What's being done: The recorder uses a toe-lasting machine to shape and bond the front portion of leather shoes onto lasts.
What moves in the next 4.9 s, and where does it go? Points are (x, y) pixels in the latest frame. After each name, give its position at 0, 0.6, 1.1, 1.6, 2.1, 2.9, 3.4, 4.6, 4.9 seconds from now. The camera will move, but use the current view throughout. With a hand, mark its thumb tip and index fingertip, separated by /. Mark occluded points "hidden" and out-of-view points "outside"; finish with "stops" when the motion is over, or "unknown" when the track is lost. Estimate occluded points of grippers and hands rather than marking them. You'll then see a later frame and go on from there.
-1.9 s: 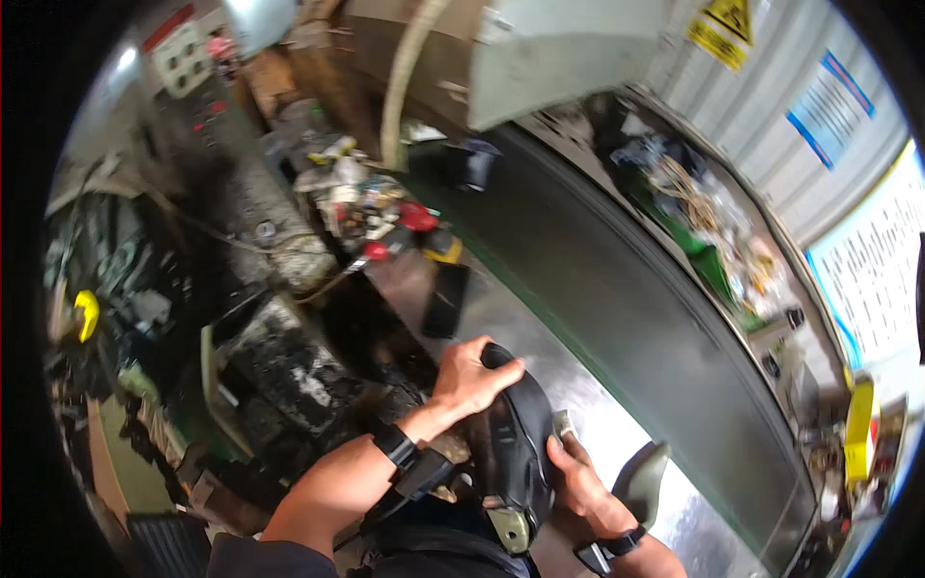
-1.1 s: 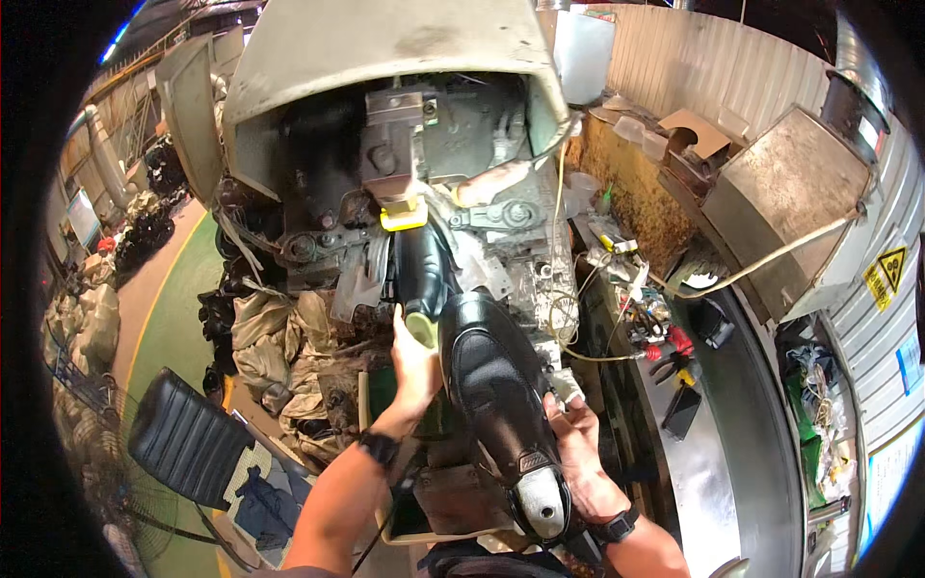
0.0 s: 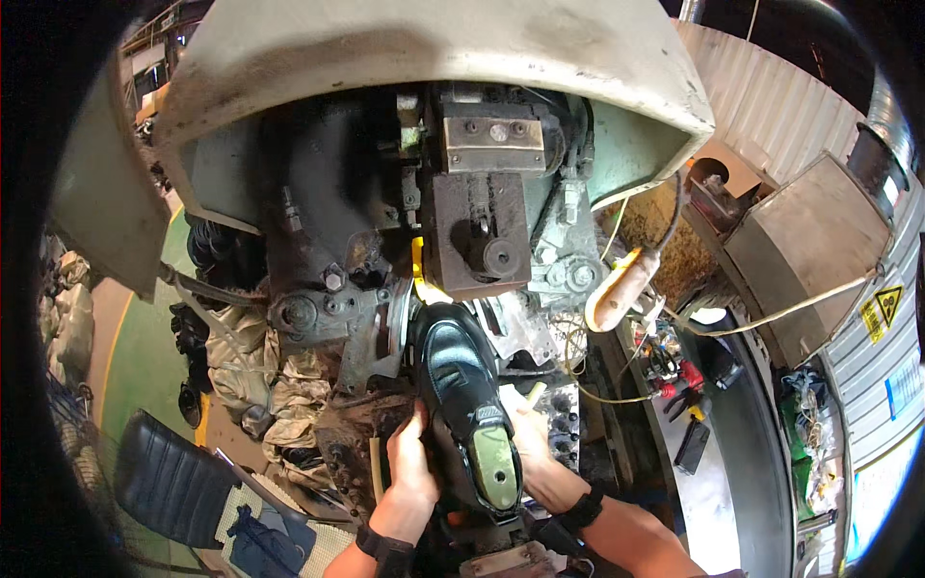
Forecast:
black leather shoe on a green last: hidden hidden hidden hidden hidden outside (688, 570) hidden hidden
left hand: (417, 402)/(436, 400) (418, 405)/(434, 414) (403, 412)/(412, 411) (369, 465)/(362, 451) (447, 512)/(416, 489) (427, 558)/(410, 519) (659, 505)/(663, 495) (633, 575)/(631, 562) outside
right hand: (495, 401)/(492, 394) (495, 390)/(485, 386) (509, 398)/(501, 393) (654, 455)/(648, 456) (633, 440)/(624, 437) outside/(535, 566) outside/(704, 577) outside outside

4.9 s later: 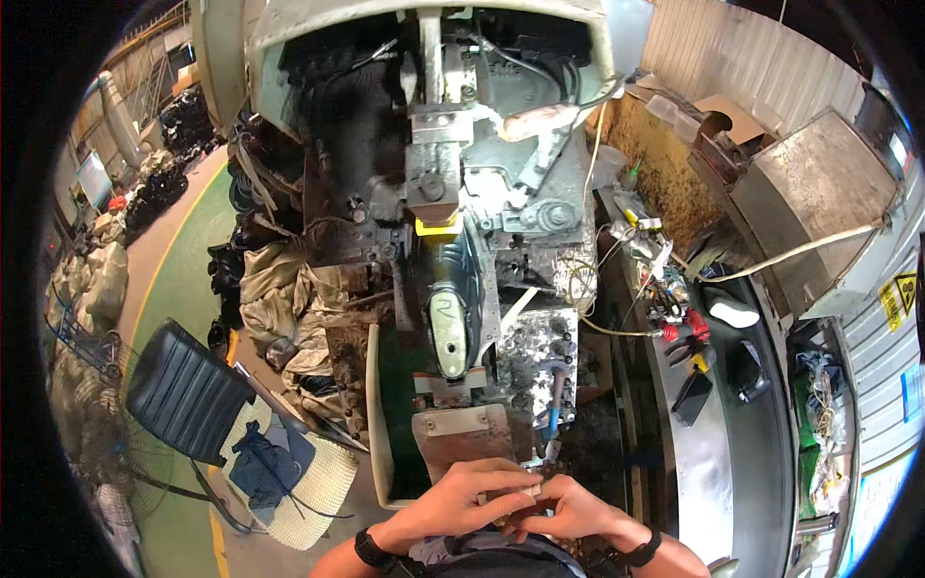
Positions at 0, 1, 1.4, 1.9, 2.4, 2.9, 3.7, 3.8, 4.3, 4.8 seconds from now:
black leather shoe on a green last: (447, 301) (447, 301) (446, 273) (490, 407) (728, 507) outside stops
smooth black leather shoe upper: (747, 370) (747, 370) (747, 370) (747, 370) (747, 370) (747, 370) (725, 534) (716, 541) (747, 538) (713, 515)
green shoe last with white insole: (731, 311) (731, 311) (731, 311) (731, 311) (731, 311) (731, 311) (728, 342) (725, 342) (739, 476) (730, 476)
left hand: (524, 499)/(535, 479) (424, 432)/(426, 379) (371, 379)/(371, 364) (470, 372)/(471, 314) (667, 458)/(667, 457) (603, 440)/(596, 429) (712, 359)/(715, 335) (708, 354)/(721, 328) (703, 495)/(712, 502) (733, 478)/(722, 487)
right hand: (520, 521)/(506, 516) (437, 445)/(427, 406) (427, 349)/(476, 306) (537, 517)/(576, 453) (755, 534)/(755, 529) (744, 470)/(743, 472) (695, 571)/(691, 569) (694, 576)/(685, 568) outside/(709, 571) (662, 562)/(689, 555)

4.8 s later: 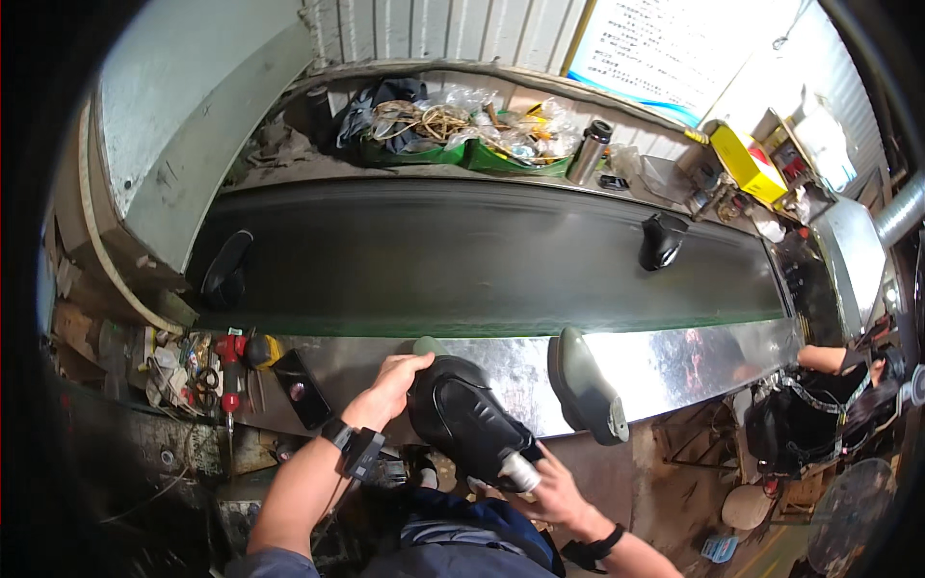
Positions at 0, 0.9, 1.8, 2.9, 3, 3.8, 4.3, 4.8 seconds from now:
smooth black leather shoe upper: (465, 416) (456, 405) outside hidden hidden hidden hidden hidden
green shoe last with white insole: (425, 350) (492, 443) outside hidden hidden hidden hidden hidden
left hand: (429, 348)/(438, 362) (434, 366)/(409, 365) outside outside outside outside outside (304, 353)/(282, 328)
right hand: (509, 494)/(512, 464) (491, 475)/(497, 428) outside outside outside (249, 554)/(257, 544) (364, 514)/(362, 504) (481, 443)/(481, 439)

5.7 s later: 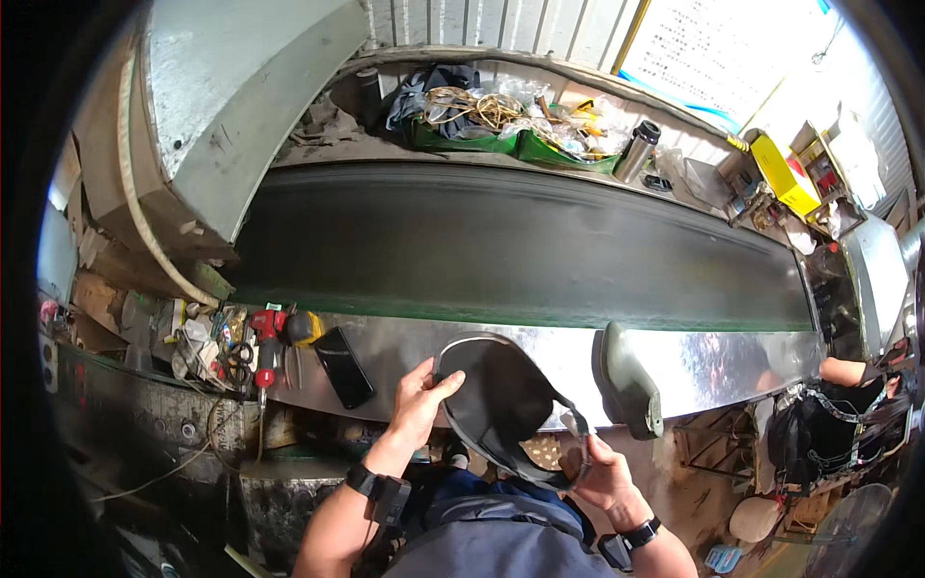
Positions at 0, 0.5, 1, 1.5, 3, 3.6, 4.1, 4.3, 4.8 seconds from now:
glossy textured black shoe upper with gold ornament: (503, 405) (558, 436) (635, 402) (609, 377) (314, 567) outside outside stops
green shoe last: (630, 380) (630, 380) (625, 334) (638, 421) outside outside outside outside outside
left hand: (461, 377)/(450, 361) (529, 380)/(523, 370) (626, 343)/(623, 353) (603, 319)/(590, 323) (220, 567)/(217, 559) outside outside outside outside
right hand: (596, 438)/(574, 437) (641, 466)/(624, 468) (644, 471)/(648, 458) (620, 444)/(662, 406) outside/(314, 574) outside outside outside outside

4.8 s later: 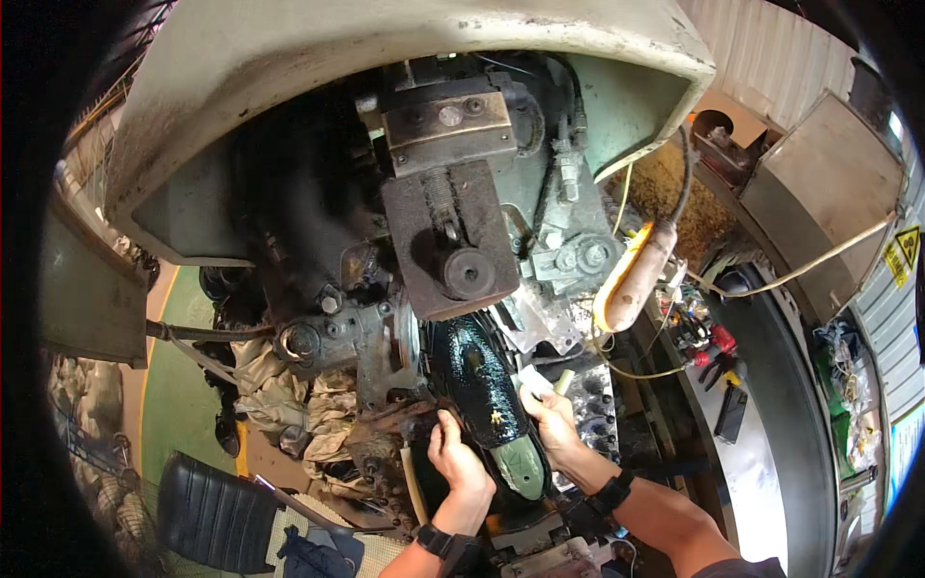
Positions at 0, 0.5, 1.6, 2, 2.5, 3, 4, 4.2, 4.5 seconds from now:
left hand: (439, 410)/(457, 406) (443, 414)/(460, 420) (375, 495)/(362, 484) (396, 533)/(388, 523) (414, 527)/(411, 515) (373, 493)/(367, 480) (456, 419)/(471, 398) (448, 426)/(470, 415) (457, 412)/(489, 391)
right hand: (521, 388)/(511, 387) (522, 391)/(512, 381) (626, 415)/(623, 408) (638, 433)/(640, 428) (622, 470)/(632, 460) (604, 459)/(608, 453) (535, 404)/(512, 401) (540, 403)/(520, 398) (536, 396)/(518, 382)

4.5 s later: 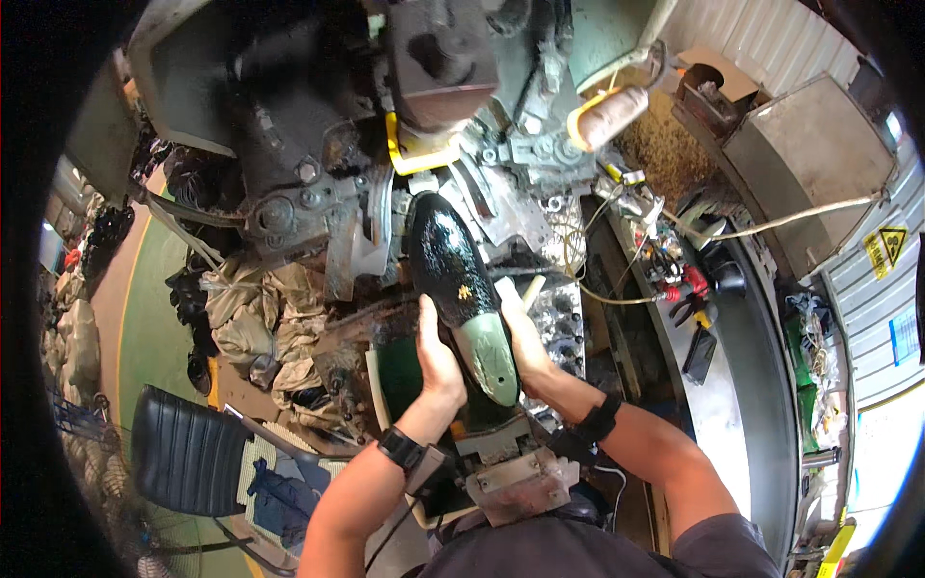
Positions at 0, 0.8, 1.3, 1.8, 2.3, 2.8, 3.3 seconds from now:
smooth black leather shoe upper: hidden hidden hidden hidden (424, 467) (363, 506) (684, 449)
green shoe last with white insole: hidden hidden hidden hidden hidden (444, 572) (709, 495)
left hand: (422, 299)/(456, 282) (409, 301)/(443, 289) (411, 304)/(445, 291) (433, 442)/(419, 414) (438, 484)/(419, 452) (242, 469)/(270, 428) (665, 403)/(663, 401)
right hand: (503, 293)/(486, 283) (495, 305)/(470, 293) (495, 306)/(475, 297) (557, 352)/(565, 357) (549, 363)/(563, 366) (503, 569)/(479, 516) (704, 520)/(743, 480)

